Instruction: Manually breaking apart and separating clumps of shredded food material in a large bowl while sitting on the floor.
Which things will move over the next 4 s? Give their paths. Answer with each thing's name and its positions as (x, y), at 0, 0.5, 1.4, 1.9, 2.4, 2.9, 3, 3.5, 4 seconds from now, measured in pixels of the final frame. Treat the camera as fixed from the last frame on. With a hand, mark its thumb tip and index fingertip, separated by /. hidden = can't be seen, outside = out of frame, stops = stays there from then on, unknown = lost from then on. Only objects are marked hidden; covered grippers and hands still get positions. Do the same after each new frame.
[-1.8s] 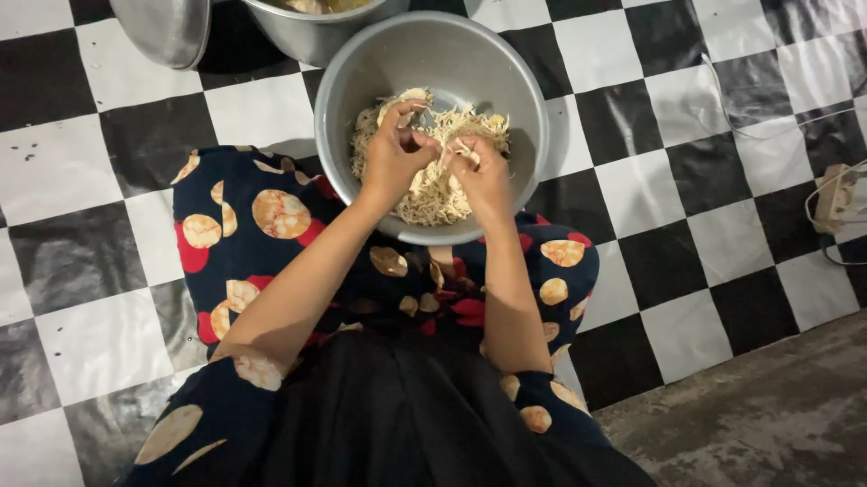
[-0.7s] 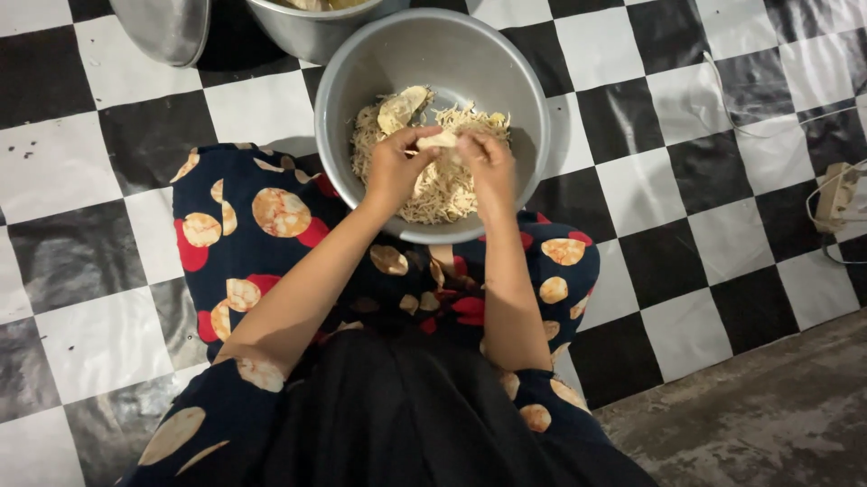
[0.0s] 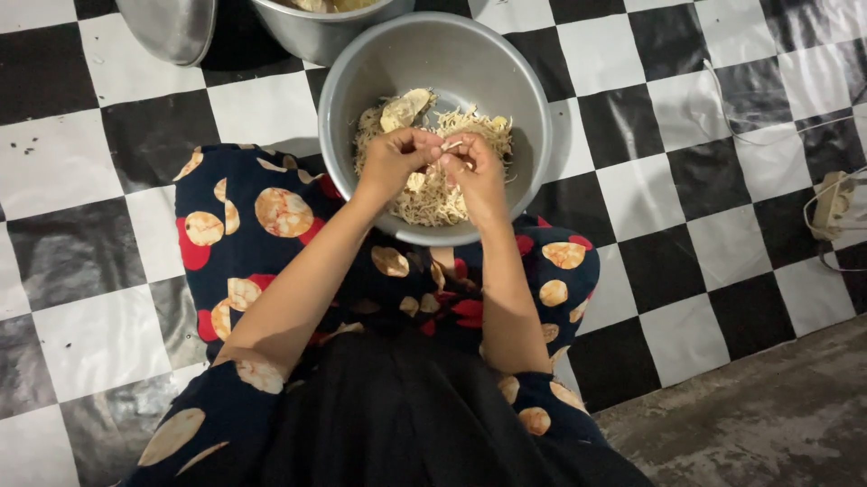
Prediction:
small pale chicken piece: (448, 147) (445, 147) (460, 147) (470, 161) (461, 157) (447, 149) (447, 149) (465, 140) (491, 145)
left hand: (440, 154)/(435, 141) (441, 160)/(436, 130) (437, 154)/(427, 88) (429, 150)/(432, 115) (450, 173)/(452, 157) (448, 160)/(443, 141) (443, 154)/(441, 150) (455, 156)/(449, 144) (433, 135)/(435, 130)
right hand: (442, 156)/(447, 143) (456, 156)/(453, 138) (472, 153)/(463, 148) (471, 146)/(465, 133) (481, 137)/(485, 128) (446, 159)/(454, 137) (449, 163)/(455, 140) (462, 150)/(471, 129) (477, 149)/(482, 133)

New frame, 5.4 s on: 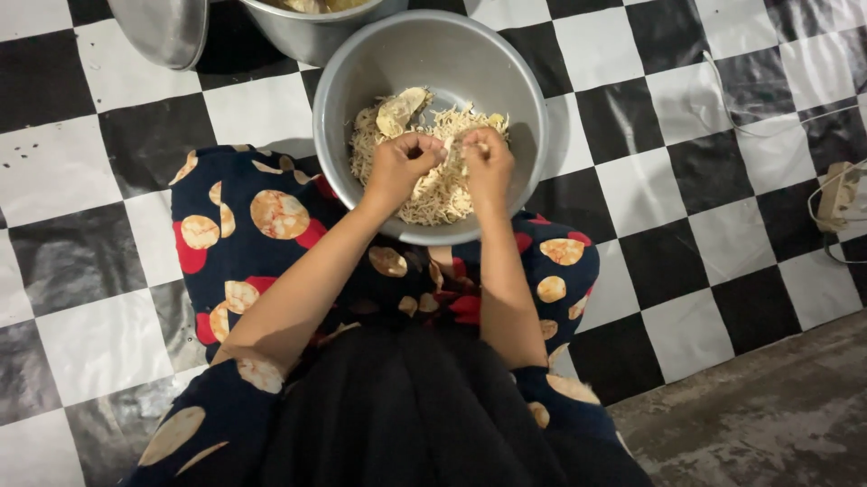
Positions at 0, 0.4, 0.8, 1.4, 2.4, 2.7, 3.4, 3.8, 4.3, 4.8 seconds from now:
small pale chicken piece: (454, 145) (452, 151) (453, 152) (451, 158) (468, 157) (457, 149) (455, 155) (458, 150) (465, 153) (446, 136)
left hand: (442, 156)/(440, 149) (444, 160)/(441, 152) (441, 156)/(438, 152) (452, 175)/(445, 165) (436, 141)/(432, 137) (443, 156)/(438, 151) (439, 161)/(438, 156) (440, 158)/(438, 155) (450, 158)/(440, 159) (442, 150)/(439, 136)
right hand: (469, 146)/(466, 141) (455, 151)/(454, 140) (453, 155)/(454, 140) (459, 145)/(462, 140) (477, 141)/(471, 133) (453, 153)/(457, 137) (453, 158)/(450, 147) (462, 153)/(456, 142) (475, 140)/(472, 135) (490, 135)/(492, 131)

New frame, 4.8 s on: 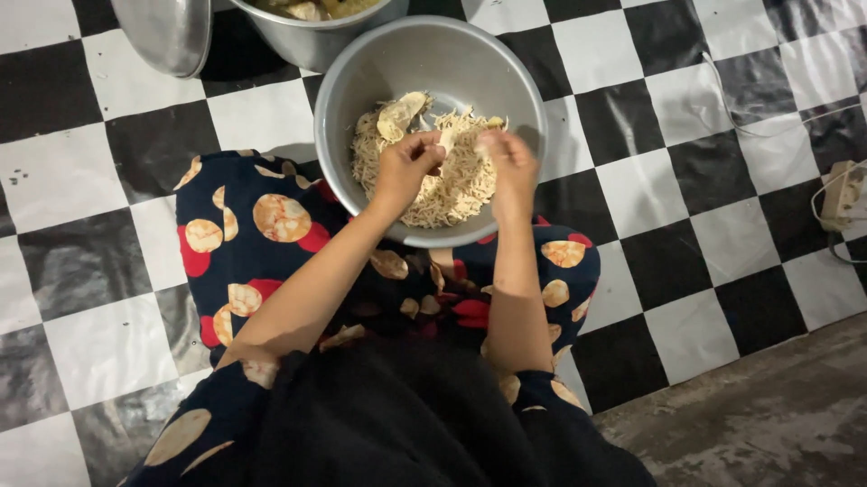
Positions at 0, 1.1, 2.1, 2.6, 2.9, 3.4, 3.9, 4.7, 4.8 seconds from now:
small pale chicken piece: (446, 139) (453, 156) (454, 147) (448, 143) (449, 146) (446, 151) stops
left hand: (442, 153)/(439, 139) (438, 160)/(437, 129) (443, 163)/(440, 150) (439, 161)/(437, 135) (440, 156)/(431, 123) (439, 157)/(432, 117) (439, 167)/(438, 127) (437, 170)/(439, 141) (433, 166)/(435, 132)
right hand: (490, 138)/(491, 133) (448, 163)/(449, 152) (463, 150)/(464, 142) (448, 164)/(459, 147) (463, 154)/(461, 148) (450, 163)/(457, 156) (471, 156)/(462, 148) (455, 159)/(458, 151) (468, 157)/(466, 146)

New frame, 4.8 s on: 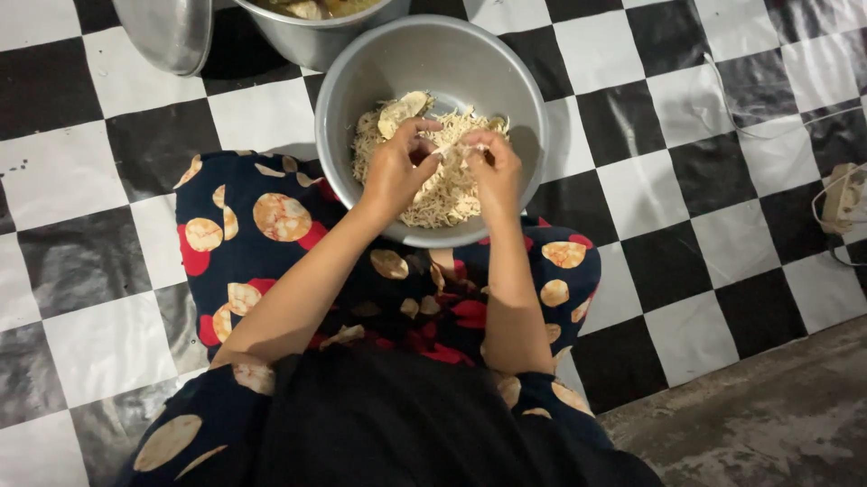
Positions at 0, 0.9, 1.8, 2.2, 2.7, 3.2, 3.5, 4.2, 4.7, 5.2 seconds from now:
small pale chicken piece: (448, 150) (453, 152) (456, 155) (475, 146) (530, 106) (488, 187) (486, 153) hidden hidden hidden
pile of shredded chicken: (442, 185) (442, 185) (442, 185) (442, 185) (442, 185) (477, 164) (465, 188) (486, 162) (487, 165) (486, 176)
left hand: (435, 163)/(438, 129) (441, 163)/(438, 135) (448, 165)/(446, 164) (462, 149)/(460, 147) (455, 120)/(438, 128) (463, 169)/(455, 172) (482, 164)/(474, 167) (474, 210)/(469, 211) (437, 132)/(433, 141) (463, 171)/(456, 181)
right hand: (470, 154)/(468, 144) (465, 154)/(458, 147) (465, 155)/(460, 145) (487, 148)/(481, 138) (518, 115)/(517, 100) (486, 190)/(479, 188) (490, 164)/(486, 156) (524, 115)/(533, 116) (536, 98)/(515, 96) (523, 160)/(519, 159)

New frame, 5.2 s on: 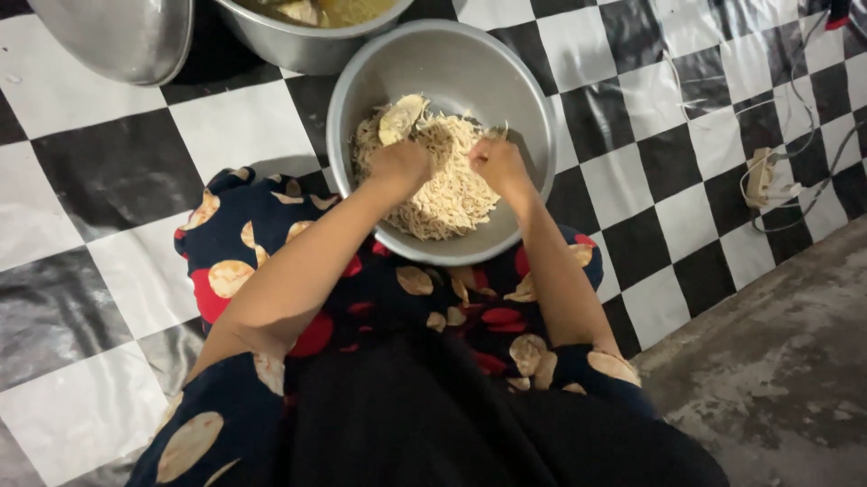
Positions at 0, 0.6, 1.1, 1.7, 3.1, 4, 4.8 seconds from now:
large cooked chicken chunk: (401, 118) (401, 118) (401, 118) (391, 100) (515, 158) (453, 213) (453, 213)
pale chicken strip: hidden hidden hidden hidden (423, 119) (438, 131) (453, 152)
pile of shredded chicken: (443, 179) (443, 161) (441, 157) (435, 184) stops
left hand: (416, 173)/(410, 183) (423, 189)/(410, 188) (434, 178)/(436, 176) (380, 122)/(381, 133) (409, 124)/(407, 106) (436, 140)/(434, 121) (441, 163)/(447, 141)
right hand: (476, 160)/(471, 159) (467, 189)/(461, 181) (461, 195)/(455, 186) (398, 101)/(415, 85) (523, 130)/(530, 116) (495, 159)/(500, 143) (479, 160)/(475, 144)

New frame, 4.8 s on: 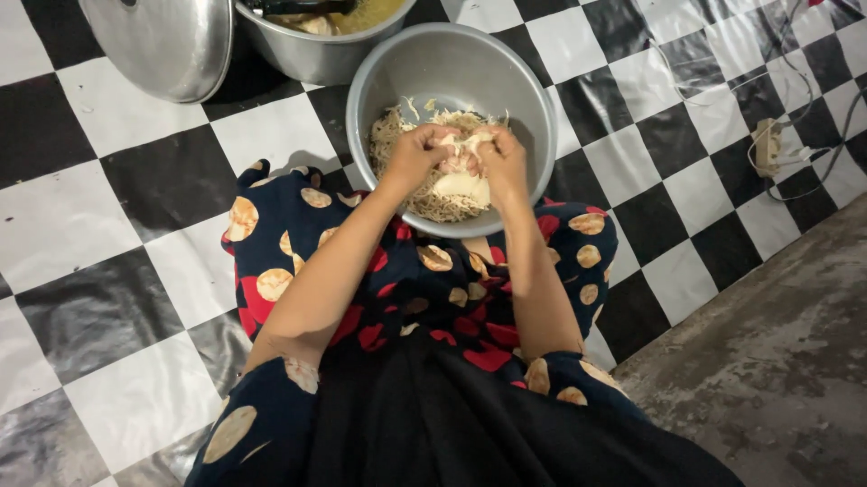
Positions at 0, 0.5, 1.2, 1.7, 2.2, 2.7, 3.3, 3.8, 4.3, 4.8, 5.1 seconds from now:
pale chicken strip: (458, 141) (441, 134) (446, 130) (438, 122) (445, 125) (449, 130) (452, 138) stops
left hand: (449, 151)/(452, 131) (450, 142)/(449, 123) (450, 139)/(448, 123) (447, 131)/(443, 113) (447, 132)/(451, 119) (452, 140)/(453, 121) (452, 143)/(449, 126) (448, 144)/(448, 126) (443, 142)/(444, 128) (449, 145)/(448, 131) (452, 149)/(452, 136)
right hand: (483, 144)/(478, 131) (473, 161)/(482, 147) (457, 138)/(459, 128) (468, 131)/(472, 120) (459, 139)/(461, 128) (456, 140)/(466, 125) (462, 141)/(461, 128) (476, 140)/(469, 134) (475, 141)/(470, 126) (477, 144)/(473, 133) (469, 140)/(467, 128)

